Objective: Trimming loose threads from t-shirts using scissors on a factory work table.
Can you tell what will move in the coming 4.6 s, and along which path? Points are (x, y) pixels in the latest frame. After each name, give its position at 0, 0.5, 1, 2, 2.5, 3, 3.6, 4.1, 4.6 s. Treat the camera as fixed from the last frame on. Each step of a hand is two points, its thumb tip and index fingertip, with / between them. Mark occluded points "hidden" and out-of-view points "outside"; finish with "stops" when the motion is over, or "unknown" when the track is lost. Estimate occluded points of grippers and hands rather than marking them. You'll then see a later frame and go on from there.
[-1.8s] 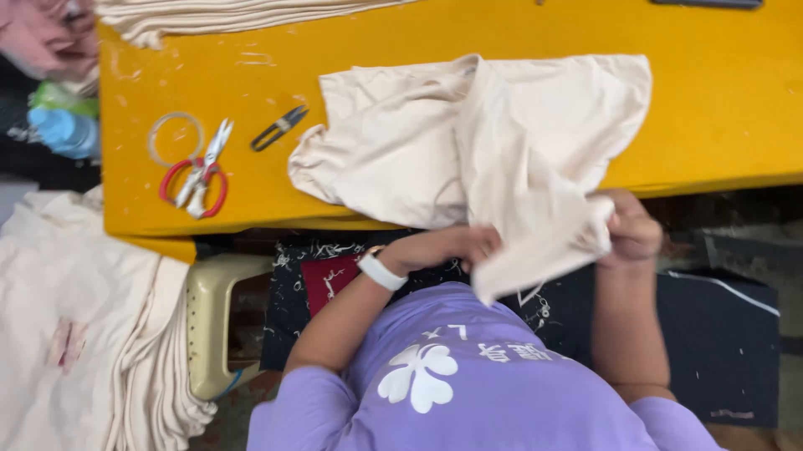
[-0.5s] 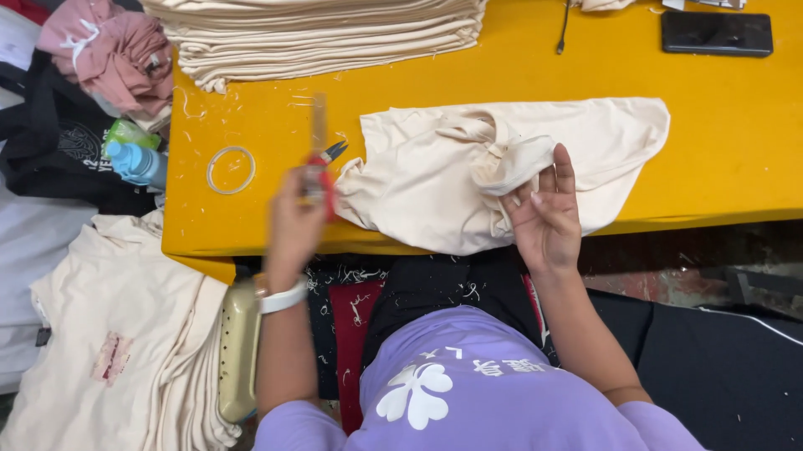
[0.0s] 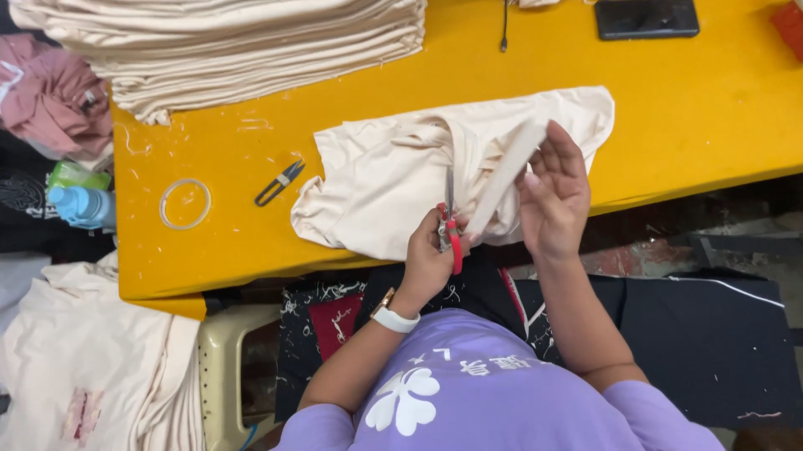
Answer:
red-handled scissors: (450, 223) (424, 235) (442, 250) (456, 244) stops
left hand: (474, 236)/(458, 221) (435, 259)/(425, 232) (436, 280)/(437, 253) (447, 275)/(450, 249) (453, 274)/(454, 245) (451, 279)/(452, 255) (451, 278)/(452, 250) (453, 275)/(456, 250) (449, 278)/(454, 257)
right hand: (525, 177)/(555, 125) (477, 216)/(490, 170) (477, 227)/(502, 176) (478, 228)/(502, 177) (487, 220)/(509, 179) (491, 214)/(513, 175) (489, 219)/(517, 171) (487, 221)/(518, 174) (508, 212)/(529, 179)

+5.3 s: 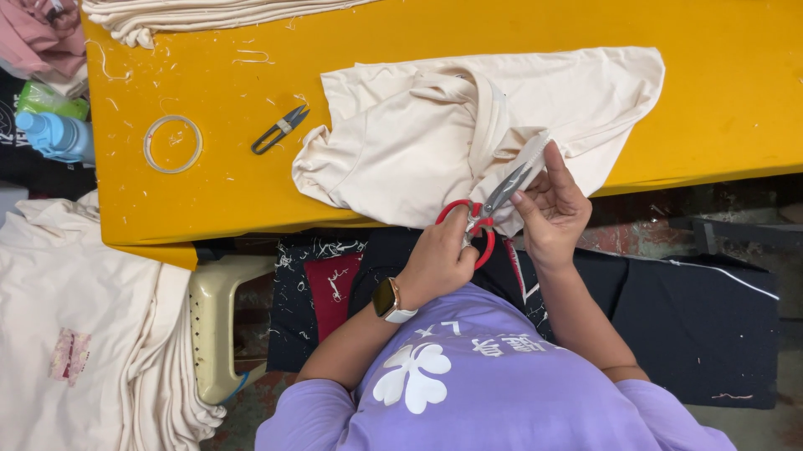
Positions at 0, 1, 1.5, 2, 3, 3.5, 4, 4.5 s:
cream t-shirt with FUBU print: (472, 133) (473, 132) (473, 132) (474, 132) (493, 134) (526, 114) (601, 85) (509, 106)
red-handled scissors: (481, 215) (470, 220) (479, 218) (481, 212) (495, 186) (518, 164) (509, 121) (492, 164)
left hand: (466, 247)/(472, 220) (459, 254)/(460, 228) (465, 250)/(472, 223) (470, 246)/(477, 229) (521, 206)/(505, 184) (532, 179)/(525, 156) (538, 150)/(530, 125) (512, 184)/(502, 162)
right hand: (511, 193)/(556, 144) (514, 194)/(551, 148) (510, 194)/(552, 148) (504, 196)/(550, 146) (636, 164)/(695, 103) (604, 136)/(624, 119) (605, 122)/(622, 76) (601, 140)/(619, 105)

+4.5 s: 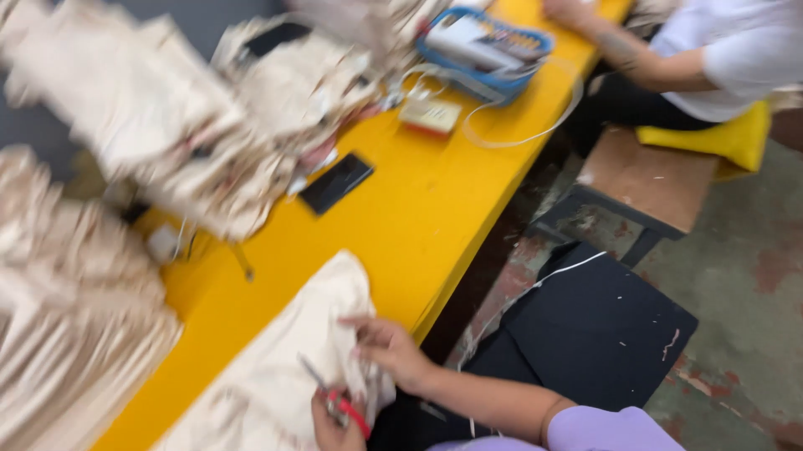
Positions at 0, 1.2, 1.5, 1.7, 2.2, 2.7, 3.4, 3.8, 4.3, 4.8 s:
cream t-shirt with FUBU print: (289, 376) (249, 447) (246, 448) (248, 447) (248, 446) outside (249, 447) outside (250, 450) (272, 421)
red-handled scissors: (331, 398) (345, 447) (346, 445) (346, 446) (343, 441) (345, 432) (337, 437) (339, 431) (306, 444) outside
left hand: (359, 396)/(338, 388) outside/(340, 448) outside outside outside outside/(348, 445) outside/(337, 445) outside/(338, 440) outside/(300, 445) outside
right hand: (352, 353)/(343, 322) (353, 409)/(347, 363) (349, 411)/(344, 367) (350, 412)/(344, 366) (351, 416)/(343, 366) (350, 420)/(340, 369) (357, 420)/(349, 366) (362, 417)/(349, 374) (367, 408)/(357, 365) (383, 332)/(387, 328)

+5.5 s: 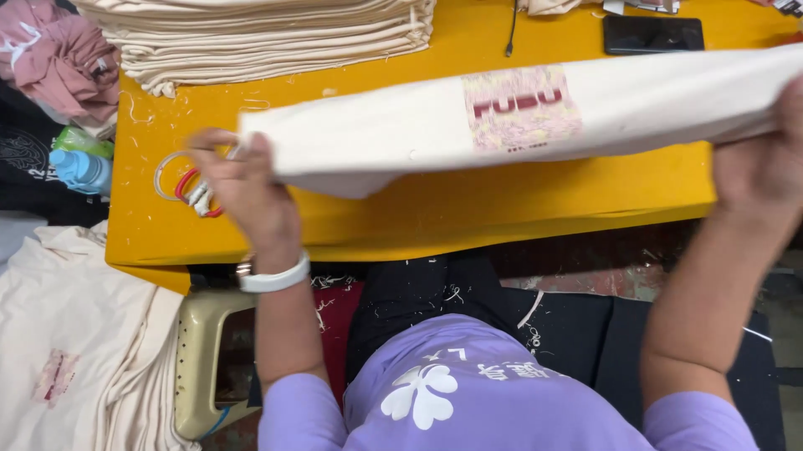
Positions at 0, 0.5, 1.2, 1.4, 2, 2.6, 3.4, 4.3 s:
cream t-shirt with FUBU print: (514, 119) (480, 170) (472, 114) (469, 125) (471, 124) (477, 125) (478, 129) (461, 149)
left hand: (258, 135)/(223, 143) (161, 8)/outside (387, 208)/(390, 206) (377, 220)/(374, 225) (407, 219)/(409, 207) (413, 197)/(395, 171) (410, 199)/(393, 173) (256, 215)/(249, 219)
right hand: (793, 85)/(786, 42) (780, 12)/outside (481, 185)/(490, 156) (488, 211)/(492, 205) (584, 152)/(581, 140) (428, 163)/(422, 151) (407, 127)/(409, 127) (592, 189)/(631, 187)

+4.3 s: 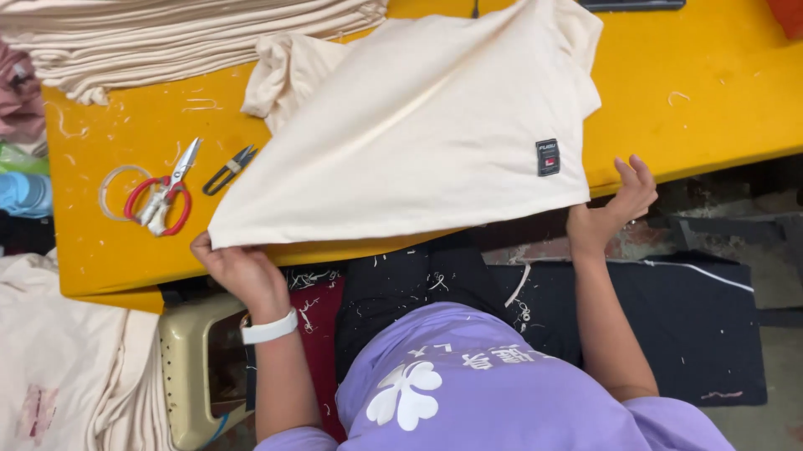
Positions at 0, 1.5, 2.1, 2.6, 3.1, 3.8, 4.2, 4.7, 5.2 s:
cream t-shirt with FUBU print: (433, 138) (446, 116) (453, 113) (441, 149) (460, 131) (443, 143) (459, 86) (425, 115) (430, 120)
red-handled scissors: (166, 192) (166, 192) (166, 192) (166, 192) (166, 192) (166, 192) (166, 192) (168, 191) (358, 216)
left hand: (219, 231)/(212, 236) (203, 220)/(208, 188) (251, 231)/(245, 178) (268, 250)/(297, 195) (311, 220)/(278, 188) (277, 216)/(255, 191) (158, 158)/(155, 145) (166, 206)/(154, 205) (397, 212)/(370, 199)
right hand: (575, 167)/(615, 162) (727, 182)/(679, 144) (724, 146)/(706, 109) unknown

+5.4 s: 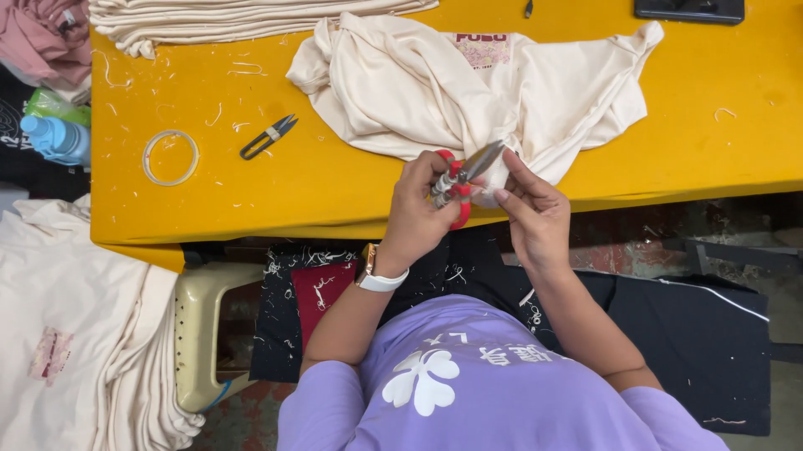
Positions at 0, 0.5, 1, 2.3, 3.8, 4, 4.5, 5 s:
red-handled scissors: (457, 180) (439, 174) (415, 161) (454, 183) (446, 221) (451, 221) (442, 213) (436, 214)
left hand: (463, 200)/(448, 177) (467, 190)/(442, 168) (441, 169)/(425, 152) (465, 194)/(456, 178) (431, 254)/(442, 209) (436, 252)/(445, 216) (443, 236)/(444, 213) (460, 230)/(443, 218)
right hand: (496, 194)/(511, 154) (482, 196)/(500, 160) (486, 196)/(503, 160) (489, 193)/(504, 154) (499, 204)/(524, 156) (498, 206)/(524, 158) (490, 209)/(515, 162) (476, 223)/(487, 182)

